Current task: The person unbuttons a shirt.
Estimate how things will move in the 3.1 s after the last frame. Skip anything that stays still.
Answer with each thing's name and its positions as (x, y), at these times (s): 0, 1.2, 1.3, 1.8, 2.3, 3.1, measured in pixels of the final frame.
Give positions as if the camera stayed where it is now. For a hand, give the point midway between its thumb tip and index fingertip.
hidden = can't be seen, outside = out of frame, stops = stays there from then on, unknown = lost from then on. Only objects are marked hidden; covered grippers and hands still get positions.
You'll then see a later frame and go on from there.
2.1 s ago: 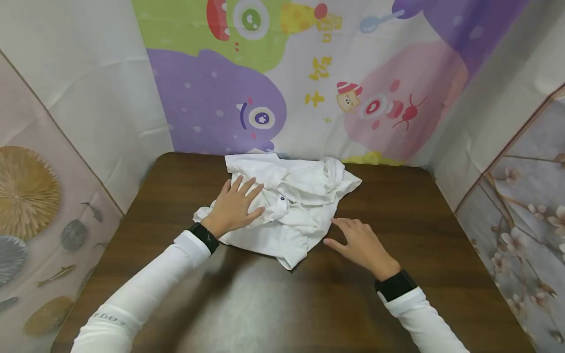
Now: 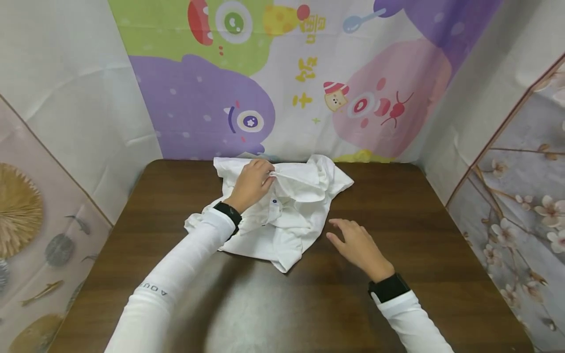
white button-up shirt: (284, 210) (272, 219) (272, 221) (270, 229) (272, 234) (275, 233)
left hand: (272, 174) (248, 186) (246, 187) (237, 188) (237, 189) (238, 220)
right hand: (324, 226) (301, 204) (300, 205) (307, 217) (307, 230) (326, 209)

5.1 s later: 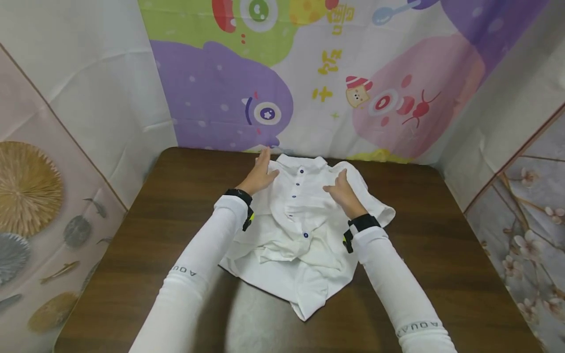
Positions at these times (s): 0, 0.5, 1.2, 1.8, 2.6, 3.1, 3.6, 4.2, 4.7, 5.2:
white button-up shirt: (300, 224) (299, 226) (299, 228) (300, 227) (300, 226) (300, 228) (299, 229) (298, 229) (297, 234) (296, 234)
left hand: (270, 158) (243, 170) (235, 207) (232, 199) (217, 197) (245, 216) (242, 216) (218, 221) (215, 240) (245, 234)
right hand: (331, 175) (357, 185) (359, 227) (365, 221) (370, 222) (358, 242) (354, 244) (381, 241) (370, 260) (357, 262)

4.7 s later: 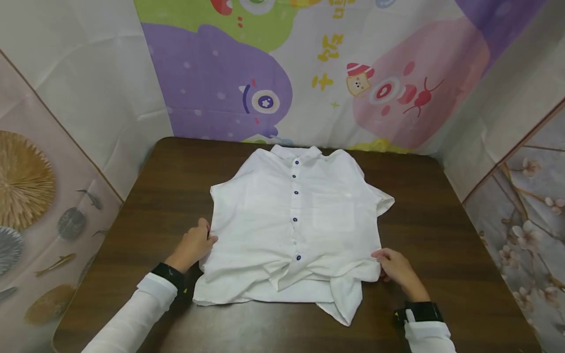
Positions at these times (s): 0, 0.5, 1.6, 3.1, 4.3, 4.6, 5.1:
left hand: (214, 232) (244, 226) (255, 217) (234, 243) (264, 256) (264, 256) (274, 285)
right hand: (369, 252) (356, 254) (361, 235) (368, 246) (302, 266) (305, 267) (310, 290)

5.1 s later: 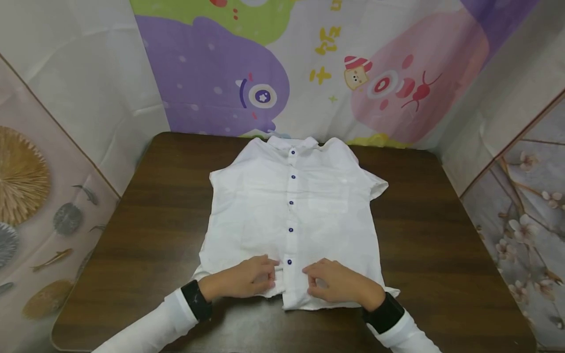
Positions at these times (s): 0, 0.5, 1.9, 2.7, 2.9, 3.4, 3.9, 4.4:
white button-up shirt: (291, 222) (292, 223) (292, 223) (292, 223) (292, 221) (295, 213) stops
left hand: (271, 280) (268, 299) (275, 257) (277, 254) (280, 245) (294, 225) stops
right hand: (307, 285) (301, 288) (283, 261) (289, 259) (292, 252) (298, 228) (300, 219) (301, 221)

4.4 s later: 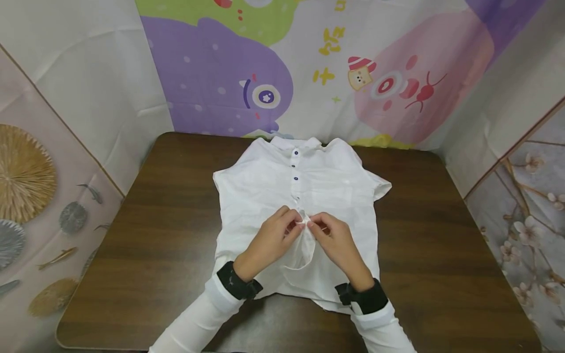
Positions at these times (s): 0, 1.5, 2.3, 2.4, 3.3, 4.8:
left hand: (299, 223) (296, 224) (281, 241) (281, 244) (280, 257) (287, 244)
right hand: (304, 221) (307, 222) (322, 243) (322, 246) (316, 252) (299, 229)

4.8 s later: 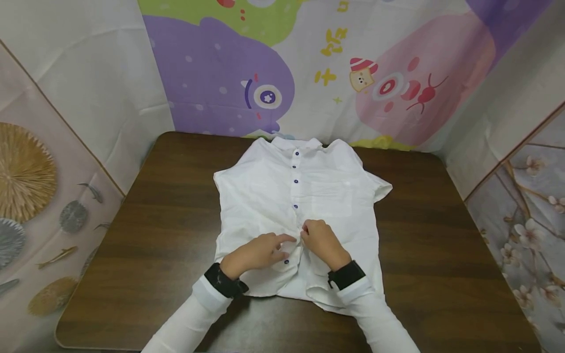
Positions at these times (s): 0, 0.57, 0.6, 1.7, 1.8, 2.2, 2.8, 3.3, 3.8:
left hand: (288, 245) (299, 213) (300, 212) (299, 214) (299, 214) (298, 215) (298, 216) (294, 220) (287, 231)
right hand: (300, 230) (303, 214) (303, 213) (304, 212) (304, 212) (304, 213) (304, 215) (310, 216) (311, 229)

